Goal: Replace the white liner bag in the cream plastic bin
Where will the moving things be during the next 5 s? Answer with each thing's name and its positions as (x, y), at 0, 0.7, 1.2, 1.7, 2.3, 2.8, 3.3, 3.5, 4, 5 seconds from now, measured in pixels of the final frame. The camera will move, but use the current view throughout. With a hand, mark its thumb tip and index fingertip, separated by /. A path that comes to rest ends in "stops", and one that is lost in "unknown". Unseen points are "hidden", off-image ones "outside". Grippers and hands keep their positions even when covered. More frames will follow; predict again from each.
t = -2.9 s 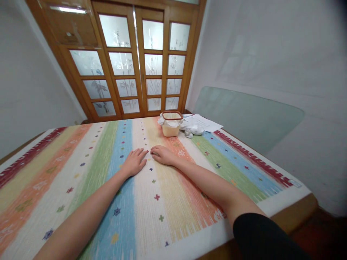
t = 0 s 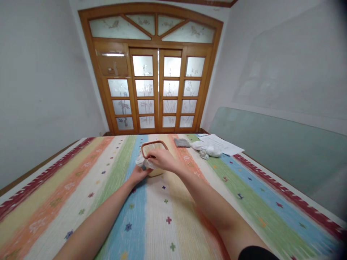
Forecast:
brown bin rim ring: (155, 149) (157, 142) (172, 142) (175, 158) stops
white liner bag: (146, 160) (148, 158) (149, 155) (150, 151) (154, 151) (150, 151) (140, 142) (147, 156) (155, 168) (156, 153)
left hand: (153, 166)/(149, 153) (153, 167)/(150, 154) (148, 160)/(141, 147) unknown
right hand: (149, 158)/(149, 159) (150, 149)/(149, 150) (168, 144)/(167, 141) (164, 150)/(163, 154) (164, 142)/(165, 143) (149, 159)/(147, 160) (148, 159)/(148, 145) (154, 155)/(151, 151) (166, 144)/(171, 147) (168, 148)/(170, 148)

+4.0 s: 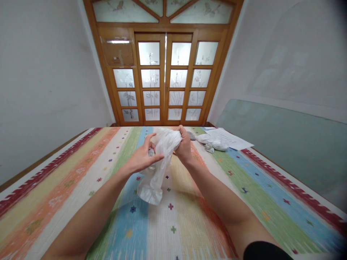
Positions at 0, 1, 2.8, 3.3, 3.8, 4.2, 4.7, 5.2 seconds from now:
brown bin rim ring: (179, 149) (179, 149) (179, 149) (179, 149) hidden hidden hidden (181, 141)
white liner bag: (159, 159) (160, 145) hidden (155, 141) (131, 151) (123, 153) (123, 153) (113, 154)
left hand: (163, 157)/(158, 137) (154, 156)/(153, 153) (124, 135)/(134, 134) (158, 150)/(156, 144) unknown
right hand: (171, 136)/(176, 138) (172, 140)/(174, 139) (137, 168)/(138, 145) (153, 149)/(149, 148) (174, 140)/(172, 141) (177, 145)/(175, 142) (171, 147)/(171, 142) (184, 147)/(184, 148)

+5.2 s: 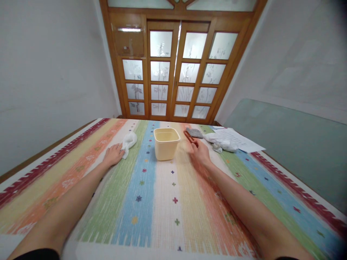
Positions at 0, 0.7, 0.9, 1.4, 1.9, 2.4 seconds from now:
brown bin rim ring: (189, 138) (130, 146) (127, 147) (130, 145) stops
white liner bag: (222, 144) (222, 144) (222, 144) (222, 144) (232, 145) (218, 140)
left hand: (124, 151)/(122, 145) (119, 150)/(116, 143) (117, 151)/(115, 142) (122, 150)/(122, 146) (125, 148)/(124, 143) (127, 150)/(128, 146)
right hand: (193, 144)/(192, 145) (129, 156)/(131, 156) (128, 154)/(128, 155) (126, 167)/(124, 163) (209, 136)/(208, 136) (220, 145)/(221, 143)

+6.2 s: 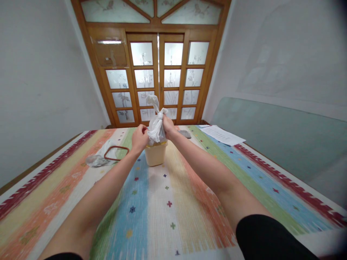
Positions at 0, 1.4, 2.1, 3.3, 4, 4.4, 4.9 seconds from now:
white liner bag: (156, 126) (156, 137) (154, 138) (156, 135) (155, 132) (155, 132) (156, 136)
left hand: (148, 131)/(148, 132) (148, 135)/(149, 134) (152, 134)/(151, 135) (151, 140)/(151, 139) (127, 130)/(131, 131) unknown
right hand: (160, 112)/(155, 118) (168, 129)/(165, 128) (159, 133)/(160, 135) (164, 136)/(164, 138) (178, 125)/(176, 130) (190, 121)/(188, 123) (164, 135)/(161, 133)

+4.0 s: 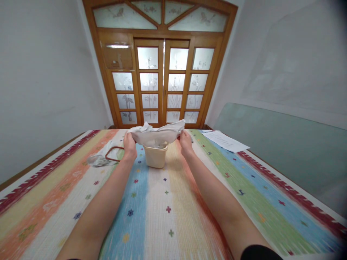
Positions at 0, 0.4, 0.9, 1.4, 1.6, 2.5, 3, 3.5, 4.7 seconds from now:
white liner bag: (157, 134) (157, 135) (158, 138) (155, 142) (153, 143) (151, 152) (151, 145) (157, 148) (161, 163)
right hand: (181, 128)/(179, 134) (193, 126)/(190, 127) (166, 138)/(163, 136) (167, 138)/(167, 132) (164, 139)/(162, 134) (162, 141)/(162, 141) (168, 146)/(177, 151) (167, 138)/(168, 128) (163, 141)/(161, 144)

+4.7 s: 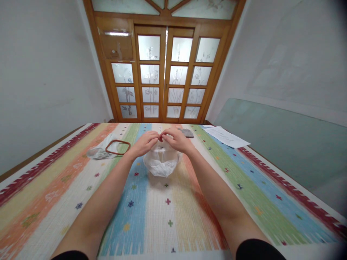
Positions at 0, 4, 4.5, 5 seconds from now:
left hand: (158, 139)/(161, 143) (158, 159)/(145, 136) (156, 157)/(144, 135) (155, 156)/(146, 136)
right hand: (164, 135)/(163, 139) (156, 151)/(153, 149) (156, 159)/(157, 158) (153, 146)/(151, 149)

